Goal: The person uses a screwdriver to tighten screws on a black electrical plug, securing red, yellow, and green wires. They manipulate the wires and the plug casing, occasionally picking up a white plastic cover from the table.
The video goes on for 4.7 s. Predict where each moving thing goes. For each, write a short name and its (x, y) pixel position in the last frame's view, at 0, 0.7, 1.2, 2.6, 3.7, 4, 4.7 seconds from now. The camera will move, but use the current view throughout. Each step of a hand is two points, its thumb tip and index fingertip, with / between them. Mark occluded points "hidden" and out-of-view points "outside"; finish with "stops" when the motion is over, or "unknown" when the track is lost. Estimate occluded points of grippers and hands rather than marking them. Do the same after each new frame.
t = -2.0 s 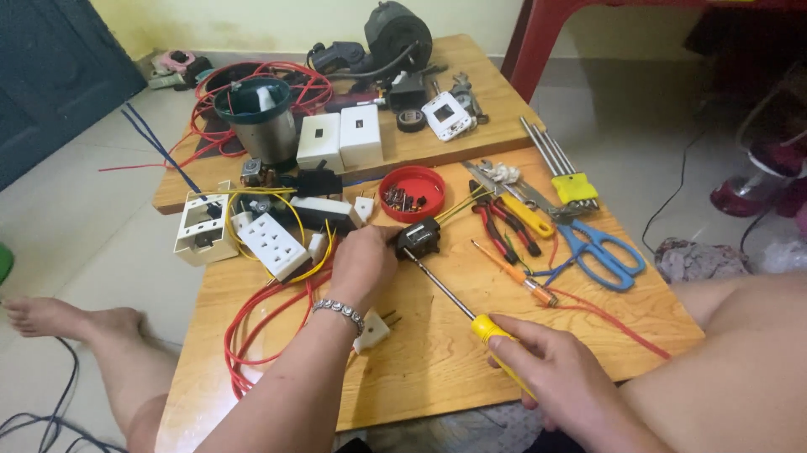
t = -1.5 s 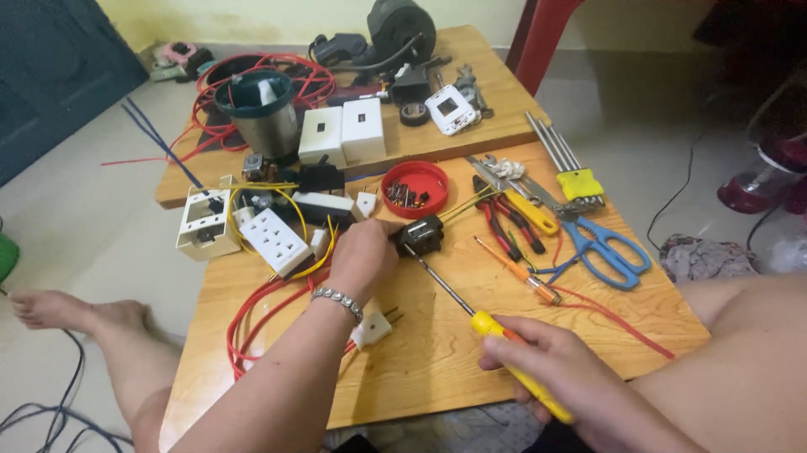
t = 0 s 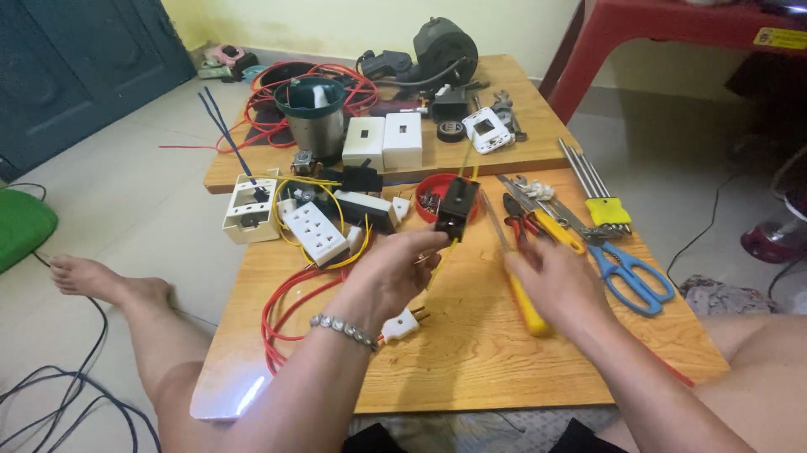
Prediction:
black electrical plug with colored wires: (456, 206) (507, 219) (496, 210) (326, 189) (348, 183) stops
yellow and red handled screwdriver: (514, 267) (492, 234) stops
left hand: (451, 237)/(443, 232) (496, 255)/(496, 261) (487, 258)/(484, 247) (326, 219)/(314, 217) (338, 210)/(323, 175) (340, 210)/(325, 174) (335, 204)/(321, 170)
right hand: (511, 261)/(524, 254) (504, 188)/(498, 205) (492, 178)/(487, 197) (415, 217)/(432, 212) (439, 239)/(441, 234) (436, 241)/(437, 235) (443, 269)/(445, 262)

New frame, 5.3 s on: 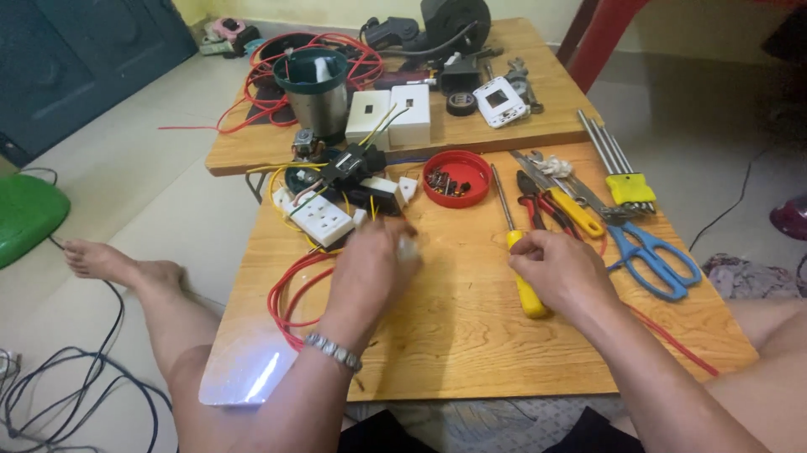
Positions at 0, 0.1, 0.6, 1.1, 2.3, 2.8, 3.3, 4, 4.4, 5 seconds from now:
yellow and red handled screwdriver: (514, 240) (514, 240) (521, 238) (505, 240) (505, 240) (505, 240) (505, 217) (583, 165) (594, 185) (570, 188)
white plastic cover with square opening: (498, 102) (498, 102) (498, 102) (498, 102) (507, 130) (459, 215) (434, 224) (469, 227) (465, 222) (471, 220)
white two-pin plug with red cord: (406, 250) (401, 220) (388, 242) (376, 264) stops
left hand: (413, 263)/(414, 235) (409, 226)/(405, 196) (444, 238)/(445, 203) (470, 233)/(461, 192) (441, 190)/(430, 139) (461, 225)/(424, 168) (438, 233)/(411, 177) (464, 236)/(446, 185) (466, 228)/(444, 180) (469, 219)/(443, 179)
right hand: (516, 265)/(516, 255) (516, 266)/(513, 258) (518, 262)/(533, 228) (515, 218)/(528, 208) (544, 118)/(547, 110) (481, 180)/(473, 177) (486, 222)/(510, 189) (589, 176)/(599, 146) (595, 194)/(613, 171) (554, 146)/(564, 143)

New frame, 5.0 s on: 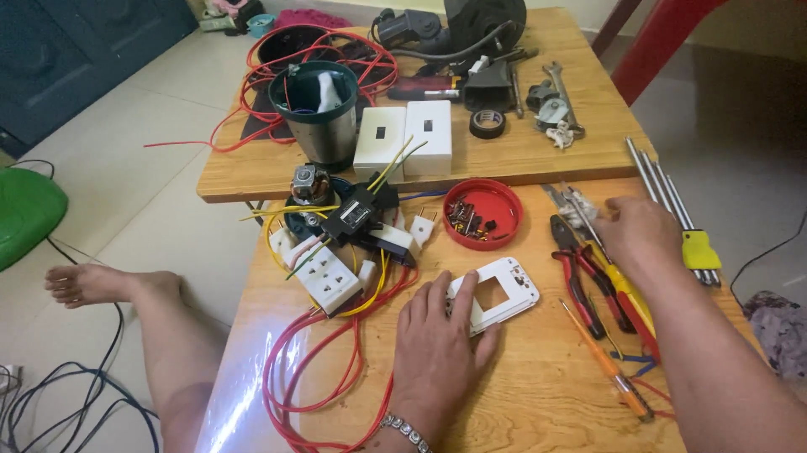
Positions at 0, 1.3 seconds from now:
white plastic cover with square opening: (493, 294) (518, 380)
small crumpled white rag: (580, 209) (550, 292)
left hand: (497, 326)/(467, 272) (505, 417)/(477, 336)
right hand: (600, 219)/(611, 212) (552, 334)/(551, 314)

